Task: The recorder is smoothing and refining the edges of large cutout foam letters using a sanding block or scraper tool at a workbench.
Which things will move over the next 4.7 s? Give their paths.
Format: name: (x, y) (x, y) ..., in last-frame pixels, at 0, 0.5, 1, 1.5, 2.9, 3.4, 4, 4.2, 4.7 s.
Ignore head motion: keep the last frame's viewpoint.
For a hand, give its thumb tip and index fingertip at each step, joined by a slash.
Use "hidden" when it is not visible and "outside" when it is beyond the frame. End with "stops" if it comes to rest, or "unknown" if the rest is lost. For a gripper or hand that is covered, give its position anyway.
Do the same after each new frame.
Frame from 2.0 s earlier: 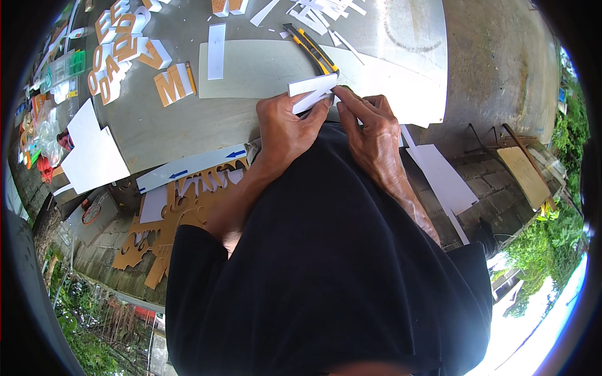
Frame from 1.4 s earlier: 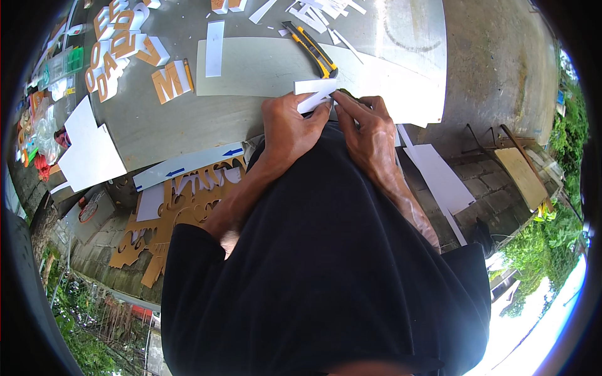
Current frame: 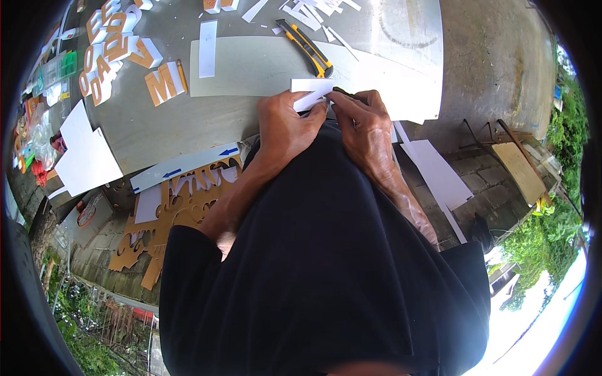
white foam letter W: (312, 94) (314, 88) (313, 89) (305, 83) (300, 82) (289, 77) (293, 76) (296, 76) (285, 75)
dark flat sanding block: (343, 93) (341, 91) (340, 93) (340, 90) (337, 83) (332, 95) (330, 80) (331, 83) (334, 84)
left hand: (324, 102)/(320, 89) (327, 98)/(323, 84) (322, 96)/(318, 81) (321, 94)/(316, 81) (319, 88)/(315, 80) (310, 82)/(306, 74) (314, 86)/(312, 72) (316, 87)/(316, 73) (305, 83)/(304, 72)
right hand: (337, 111)/(333, 97) (337, 104)/(334, 90) (335, 103)/(331, 88) (338, 107)/(331, 94) (347, 96)/(342, 82) (332, 108)/(330, 85) (338, 98)/(328, 73) (342, 104)/(334, 79) (348, 106)/(341, 82)

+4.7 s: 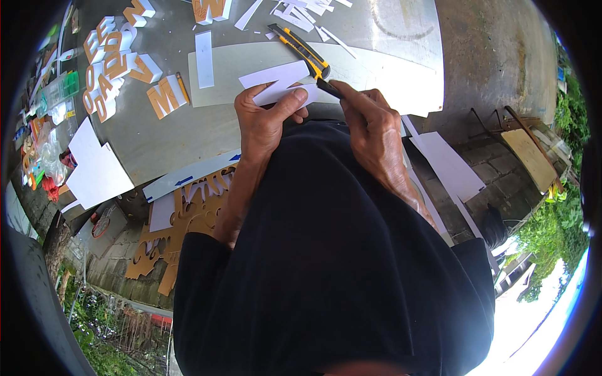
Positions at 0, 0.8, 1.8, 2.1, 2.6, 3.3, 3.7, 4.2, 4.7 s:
white foam letter W: (280, 86) (286, 85) (305, 88) (306, 88) (289, 89) (282, 82) (271, 76) (265, 62) (305, 81)
dark flat sanding block: (331, 89) (321, 81) (340, 85) (340, 85) (332, 88) (323, 86) (321, 70) (314, 74) (332, 47)
left hand: (300, 91)/(299, 81) (310, 89)/(307, 78) (319, 94)/(312, 81) (317, 93)/(313, 79) (311, 90)/(307, 82) (305, 86)/(303, 77) (277, 68)/(276, 63) (279, 58)/(272, 49) (314, 92)/(309, 82)
right hand: (348, 111)/(337, 87) (334, 105)/(322, 74) (346, 110)/(327, 85) (345, 110)/(328, 85) (347, 106)/(334, 84) (339, 110)/(325, 84) (333, 85)/(324, 60) (329, 99)/(319, 69) (315, 70)/(320, 40)

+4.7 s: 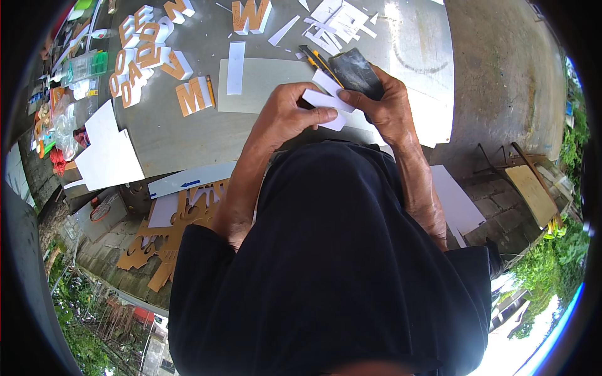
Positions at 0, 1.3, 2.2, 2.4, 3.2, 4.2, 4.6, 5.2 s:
white foam letter W: (328, 102) (323, 110) (324, 109) (331, 113) (309, 95) (321, 104) (301, 91) (312, 94)
dark flat sanding block: (356, 74) (359, 95) (357, 95) (355, 82) (352, 102) (347, 78) (356, 79) (352, 88)
left hand: (335, 113)/(331, 104) (340, 97)/(338, 86) (342, 95)/(342, 84) (348, 102)/(349, 91) (326, 79)/(322, 66) (341, 99)/(342, 84) (318, 76)/(314, 60) (337, 84)/(335, 68)
right hand: (339, 93)/(346, 66) (367, 98)/(361, 73) (361, 106)/(357, 75) (364, 99)/(355, 76) (359, 115)/(351, 88) (356, 97)/(347, 66) (363, 92)/(356, 58) (364, 87)/(350, 56)

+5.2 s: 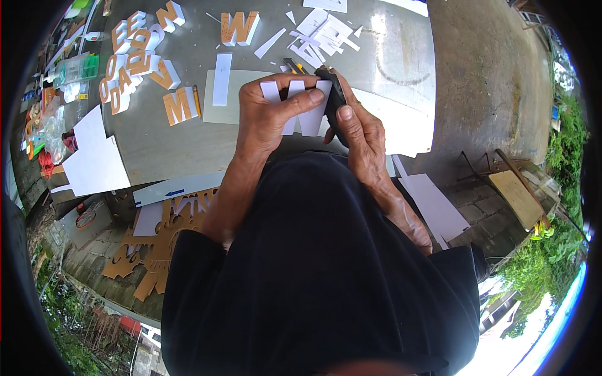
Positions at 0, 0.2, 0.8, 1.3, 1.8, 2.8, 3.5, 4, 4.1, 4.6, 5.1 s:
white foam letter W: (296, 107) (304, 112) (294, 104) (298, 104) (302, 94) (317, 49) (324, 59) (322, 66) (303, 64) (312, 61) (327, 70)
dark flat sanding block: (335, 102) (338, 100) (341, 82) (355, 94) (356, 80) (348, 80) (345, 90) (337, 95) (332, 105) (337, 91) (337, 97)
left hand: (320, 97)/(319, 82) (327, 102)/(325, 87) (314, 90)/(311, 74) (321, 95)/(315, 68) (326, 100)/(319, 54) (321, 72)/(324, 71) (329, 83)/(330, 76) (329, 93)/(327, 84) (319, 90)/(320, 83) (322, 89)/(319, 80) (331, 98)/(328, 89)
right hand: (346, 101)/(333, 70) (348, 102)/(337, 71) (348, 91)/(345, 58) (356, 95)/(354, 76) (335, 97)/(341, 83) (354, 101)/(353, 71) (350, 103)/(347, 82) (343, 117)/(341, 91) (341, 127)/(337, 101) (340, 106)/(341, 79) (344, 116)/(343, 91)

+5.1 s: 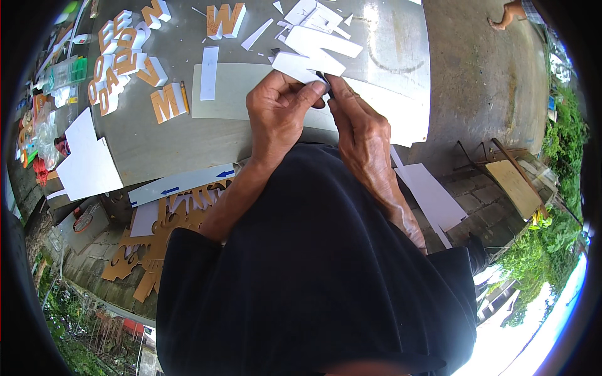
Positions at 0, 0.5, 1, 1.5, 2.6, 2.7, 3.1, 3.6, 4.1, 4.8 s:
white foam letter W: (314, 56) (298, 47) (293, 45) (294, 46) (304, 53) (306, 56) (282, 42) (279, 39) (285, 42) (280, 43)
dark flat sanding block: (325, 85) (326, 73) (331, 88) (326, 71) (322, 78) (322, 82) (327, 69) (313, 88) (323, 68) (338, 71)
left hand: (319, 85)/(315, 76) (311, 74)/(309, 66) (307, 69)/(302, 66) (309, 72)/(304, 64) (314, 81)/(308, 70) (314, 82)/(308, 71) (298, 69)/(298, 55) (299, 68)/(298, 57) stops
right hand: (333, 104)/(332, 78) (331, 89)/(330, 66) (334, 109)/(337, 81) (331, 91)/(330, 66) (324, 94)/(326, 71) (323, 98)/(326, 74) (331, 89)/(333, 65) (320, 108)/(321, 78) (330, 86)/(328, 60) (336, 95)/(341, 63)

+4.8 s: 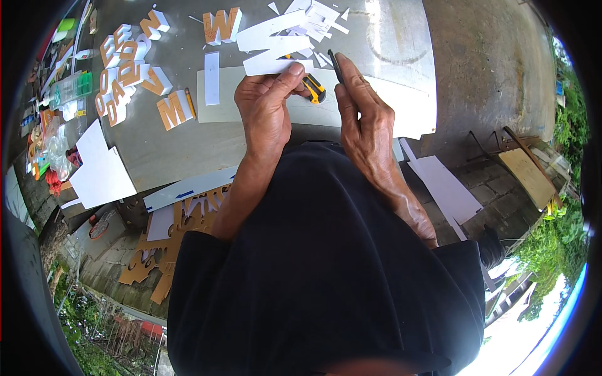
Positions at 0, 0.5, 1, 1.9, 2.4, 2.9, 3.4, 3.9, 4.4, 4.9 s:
white foam letter W: (276, 45) (269, 42) (276, 42) (296, 72) (300, 73) (290, 70) (287, 69) (281, 69) (276, 67) (285, 69)
dark flat sanding block: (336, 69) (319, 87) (327, 73) (348, 82) (328, 76) (326, 83) (320, 78) (316, 79) (320, 71) (313, 73)
left hand: (294, 69)/(291, 58) (287, 64)/(287, 56) (291, 68)/(289, 56) (311, 75)/(305, 62) (314, 75)/(307, 60) (308, 74)/(301, 59) (304, 71)/(297, 57) (291, 68)/(284, 54) (289, 70)/(283, 56) (303, 74)/(296, 60)
right hand: (336, 92)/(338, 60) (329, 111)/(323, 80) (333, 89)/(335, 63) (353, 94)/(350, 71) (337, 98)/(332, 69) (337, 101)/(330, 69) (331, 98)/(327, 65) (330, 103)/(321, 69) (333, 92)/(327, 61) (332, 96)/(318, 64)

